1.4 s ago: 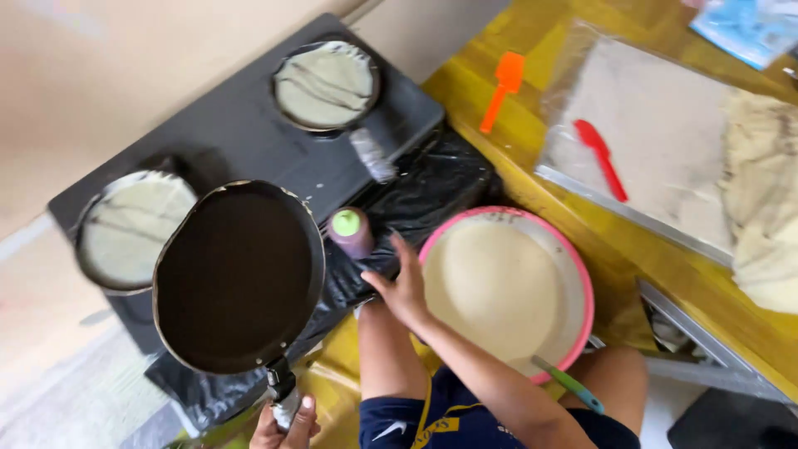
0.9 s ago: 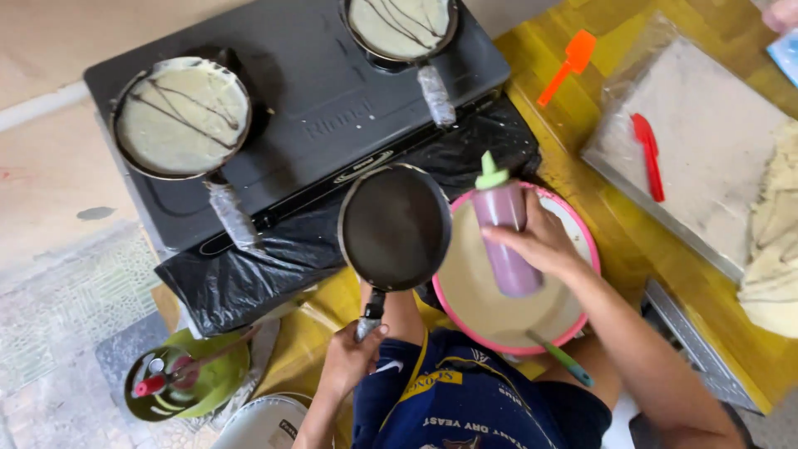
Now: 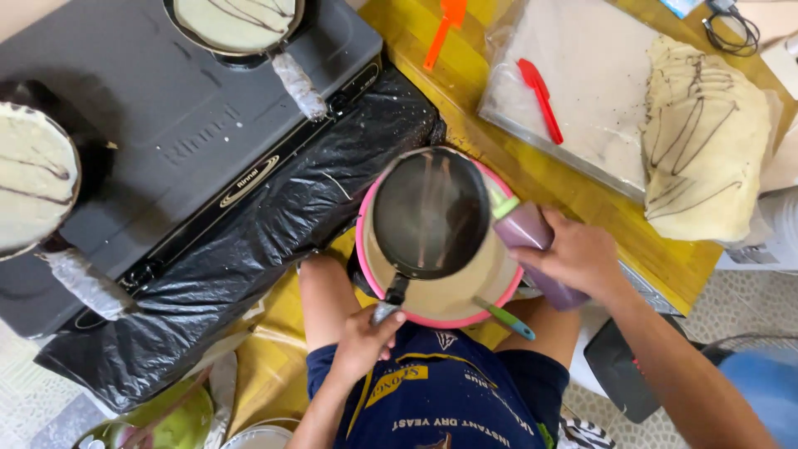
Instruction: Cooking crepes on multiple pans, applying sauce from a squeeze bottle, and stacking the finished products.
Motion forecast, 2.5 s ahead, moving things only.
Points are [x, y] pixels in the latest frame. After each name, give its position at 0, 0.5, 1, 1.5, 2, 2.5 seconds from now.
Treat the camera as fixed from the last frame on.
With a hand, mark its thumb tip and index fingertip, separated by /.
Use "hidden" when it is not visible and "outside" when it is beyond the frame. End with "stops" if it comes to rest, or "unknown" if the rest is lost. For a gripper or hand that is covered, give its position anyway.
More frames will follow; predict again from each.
empty black crepe pan: [430, 215] [441, 199] [451, 185] [624, 419] outside outside
sauce squeeze bottle with green cap: [534, 247] [296, 174] [299, 177] hidden hidden hidden
red spatula: [541, 99] [541, 99] [567, 117] outside outside outside
right hand: [507, 254]/[534, 219] [301, 201]/[314, 153] [570, 165]/[578, 138] outside outside outside

